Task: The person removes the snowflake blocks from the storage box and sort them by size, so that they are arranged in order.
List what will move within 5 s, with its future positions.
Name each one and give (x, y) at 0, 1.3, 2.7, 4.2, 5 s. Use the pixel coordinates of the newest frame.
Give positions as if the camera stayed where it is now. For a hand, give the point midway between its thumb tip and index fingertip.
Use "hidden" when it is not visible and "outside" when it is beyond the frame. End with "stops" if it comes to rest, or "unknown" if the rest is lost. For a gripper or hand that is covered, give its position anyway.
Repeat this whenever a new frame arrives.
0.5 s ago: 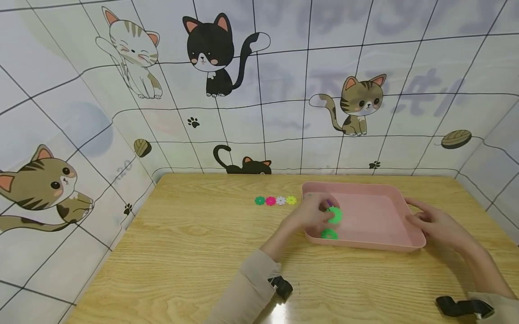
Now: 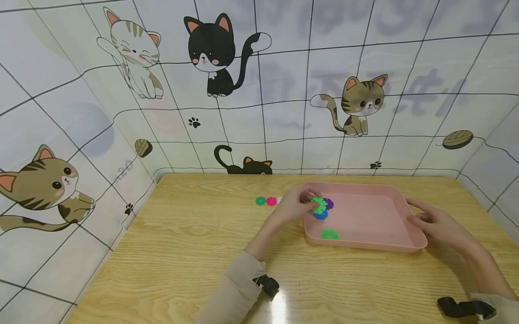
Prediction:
light green snowflake block: (319, 205) (250, 196) (249, 200) stops
left hand: (323, 202) (253, 192) (250, 194) (316, 207) (341, 230)

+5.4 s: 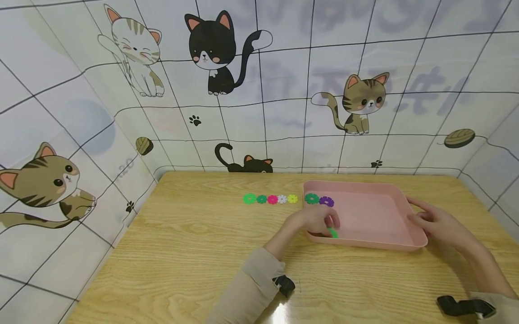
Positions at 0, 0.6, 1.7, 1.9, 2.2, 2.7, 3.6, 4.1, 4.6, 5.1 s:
light green snowflake block: (331, 233) (334, 229) (294, 200) (283, 199) (266, 196) (244, 195) (237, 197) stops
left hand: (338, 233) (341, 227) (297, 197) (287, 195) (270, 193) (245, 192) (239, 194) (236, 194) (249, 190) (282, 194)

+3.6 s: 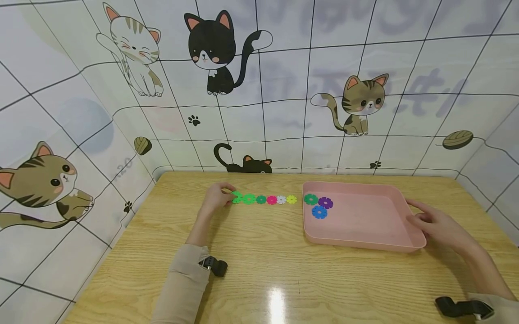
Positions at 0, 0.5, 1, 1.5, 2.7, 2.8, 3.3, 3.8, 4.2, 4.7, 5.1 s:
blue snowflake block: (319, 212) (319, 212) (319, 212) (319, 212) (326, 210) (327, 210) (334, 217) (338, 222) (337, 221) (331, 212) (309, 198)
left hand: (238, 194) (235, 195) (248, 191) (281, 195) (337, 211) (336, 212) (337, 216) (341, 222) (342, 218) (335, 209) (313, 196)

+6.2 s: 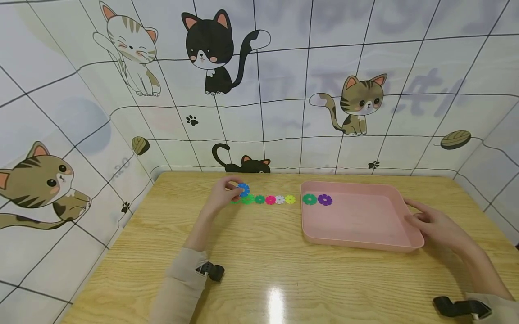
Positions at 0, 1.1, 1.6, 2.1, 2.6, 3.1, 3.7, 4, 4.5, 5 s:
blue snowflake block: (242, 190) (221, 197) stops
purple snowflake block: (324, 200) (324, 200) (324, 200) (324, 200) (324, 200) (324, 200) (324, 200) (324, 200) (327, 199) (331, 210)
left hand: (246, 187) (223, 195) (220, 196) (226, 191) (257, 191) (296, 195) (330, 203) (335, 202) (333, 198) (339, 212)

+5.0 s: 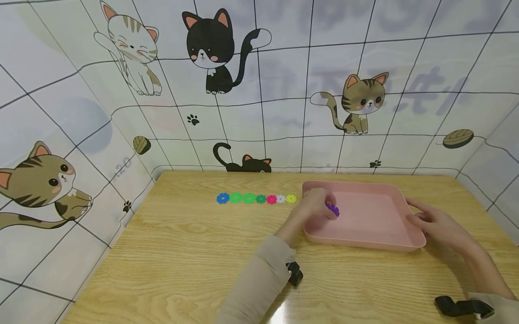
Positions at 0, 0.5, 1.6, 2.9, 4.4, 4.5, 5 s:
purple snowflake block: (332, 210) (335, 211) (293, 195) (213, 193) (210, 198) stops
left hand: (340, 211) (344, 212) (297, 193) (214, 191) (220, 190) (225, 189) (254, 190)

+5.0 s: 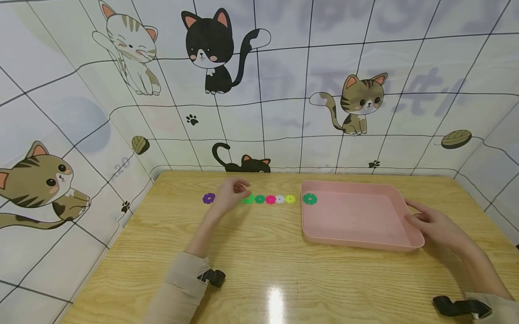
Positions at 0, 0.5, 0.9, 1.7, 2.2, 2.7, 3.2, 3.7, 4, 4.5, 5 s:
large teal snowflake block: (310, 199) (310, 199) (310, 199) (321, 203) (328, 205) (330, 207) (335, 214) (332, 207) (318, 201) (287, 194) (254, 190)
left hand: (253, 190) (289, 195) (320, 203) (335, 201) (339, 204) (337, 206) (341, 215) (338, 205) (324, 198) (293, 191) (259, 188)

